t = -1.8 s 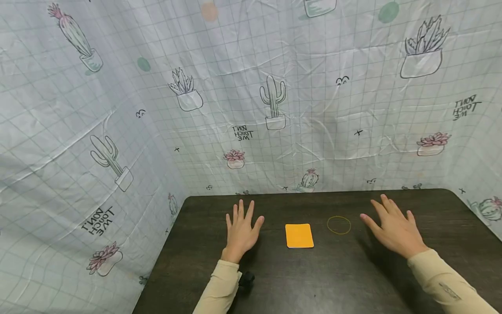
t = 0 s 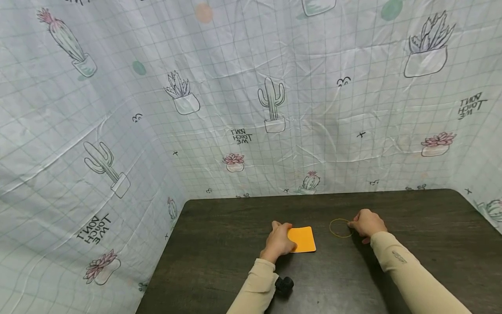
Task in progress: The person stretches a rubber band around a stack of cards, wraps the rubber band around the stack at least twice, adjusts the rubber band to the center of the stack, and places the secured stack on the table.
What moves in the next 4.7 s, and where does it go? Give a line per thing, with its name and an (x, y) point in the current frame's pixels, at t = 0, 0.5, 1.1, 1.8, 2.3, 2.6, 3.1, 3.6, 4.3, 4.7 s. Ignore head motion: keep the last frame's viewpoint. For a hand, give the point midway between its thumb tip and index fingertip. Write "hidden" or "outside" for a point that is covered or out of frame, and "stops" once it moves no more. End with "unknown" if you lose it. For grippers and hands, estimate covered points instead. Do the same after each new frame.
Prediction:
stack of square cards with orange top: (301, 240) (300, 238) (300, 239) (297, 235) (293, 227) (292, 225) (293, 226) (306, 225) (293, 213) (299, 219)
thin yellow rubber band: (340, 228) (341, 228) (342, 228) (344, 216) (357, 206) (354, 205) (349, 213) (323, 213) (319, 239) (318, 216)
left hand: (302, 234) (301, 235) (302, 235) (298, 228) (294, 223) (292, 221) (292, 221) (304, 220) (292, 210) (297, 214)
right hand: (359, 223) (359, 223) (362, 226) (358, 204) (362, 202) (356, 202) (349, 207) (329, 211) (322, 235) (321, 214)

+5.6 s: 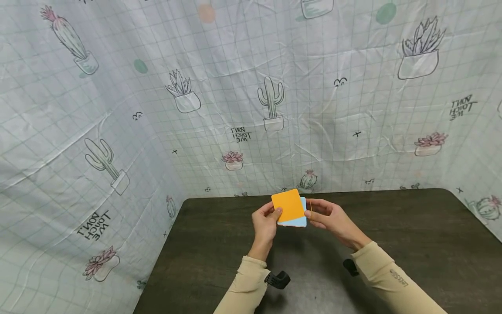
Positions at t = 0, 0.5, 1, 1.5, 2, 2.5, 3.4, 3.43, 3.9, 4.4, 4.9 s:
stack of square cards with orange top: (289, 208) (293, 212) (303, 218) (293, 211) (286, 207) (289, 209) (286, 206) (286, 206) (287, 204) (283, 204) (282, 203)
thin yellow rubber band: (311, 208) (310, 208) (310, 213) (301, 210) (297, 214) (294, 215) (306, 219) (307, 219) (299, 217) (302, 211) (298, 223)
left hand: (289, 203) (293, 206) (302, 212) (293, 207) (286, 204) (289, 207) (284, 203) (284, 203) (287, 203) (283, 203) (281, 201)
right hand: (313, 205) (314, 206) (312, 215) (309, 221) (306, 241) (296, 235) (334, 202) (334, 202) (310, 213) (331, 201) (328, 208)

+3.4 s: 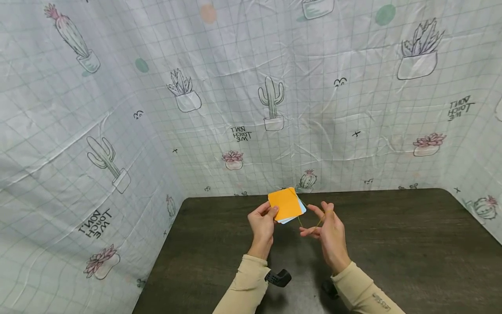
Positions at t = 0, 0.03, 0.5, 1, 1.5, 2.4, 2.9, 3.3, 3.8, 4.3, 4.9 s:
stack of square cards with orange top: (285, 205) (286, 205) (286, 203) (283, 204) (282, 202) (299, 216) (300, 220) (301, 219) (300, 220) (294, 212) (295, 213)
thin yellow rubber band: (306, 218) (307, 218) (299, 215) (301, 210) (298, 222) (315, 219) (316, 223) (314, 220) (313, 221) (306, 212) (307, 211)
left hand: (284, 202) (284, 202) (287, 202) (282, 202) (281, 200) (297, 209) (299, 212) (299, 210) (299, 212) (294, 207) (295, 206)
right hand: (333, 201) (334, 201) (310, 212) (330, 200) (328, 207) (313, 206) (311, 216) (318, 215) stops

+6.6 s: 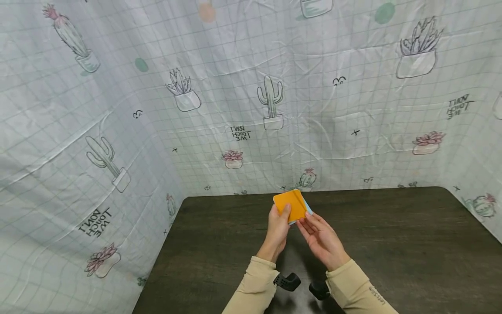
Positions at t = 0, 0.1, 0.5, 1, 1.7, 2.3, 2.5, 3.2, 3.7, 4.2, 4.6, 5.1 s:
stack of square cards with orange top: (290, 206) (291, 206) (289, 206) (287, 205) (287, 208) (289, 209) (290, 206) (294, 216) (292, 220) (293, 221) (293, 217) (293, 215)
thin yellow rubber band: (300, 201) (300, 202) (299, 201) (297, 201) (297, 204) (294, 208) (295, 205) (299, 216) (296, 220) (295, 222) (294, 218) (294, 216)
right hand: (315, 211) (315, 212) (314, 210) (312, 210) (311, 214) (305, 223) (305, 222) (310, 213) (307, 217) (309, 216) (311, 209) (311, 207)

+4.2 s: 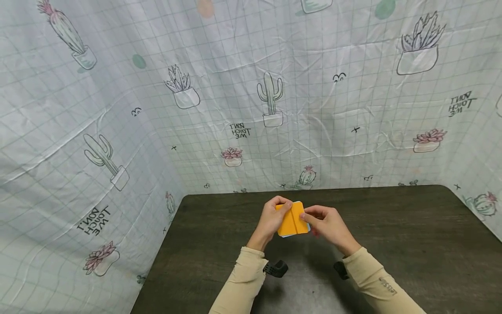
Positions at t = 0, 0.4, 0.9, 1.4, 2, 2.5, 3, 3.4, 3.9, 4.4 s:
stack of square cards with orange top: (293, 219) (293, 215) (292, 213) (292, 216) (295, 207) (297, 207) (292, 210) (293, 213) (299, 209) (302, 221)
thin yellow rubber band: (294, 220) (293, 216) (294, 214) (294, 217) (296, 206) (297, 205) (291, 211) (290, 213) (298, 209) (302, 221)
left hand: (300, 203) (297, 199) (301, 200) (301, 200) (309, 213) (304, 204) (292, 197) (290, 201) (293, 207) (299, 217)
right hand: (309, 214) (311, 207) (311, 206) (310, 207) (314, 200) (316, 197) (311, 200) (310, 203) (318, 202) (320, 218)

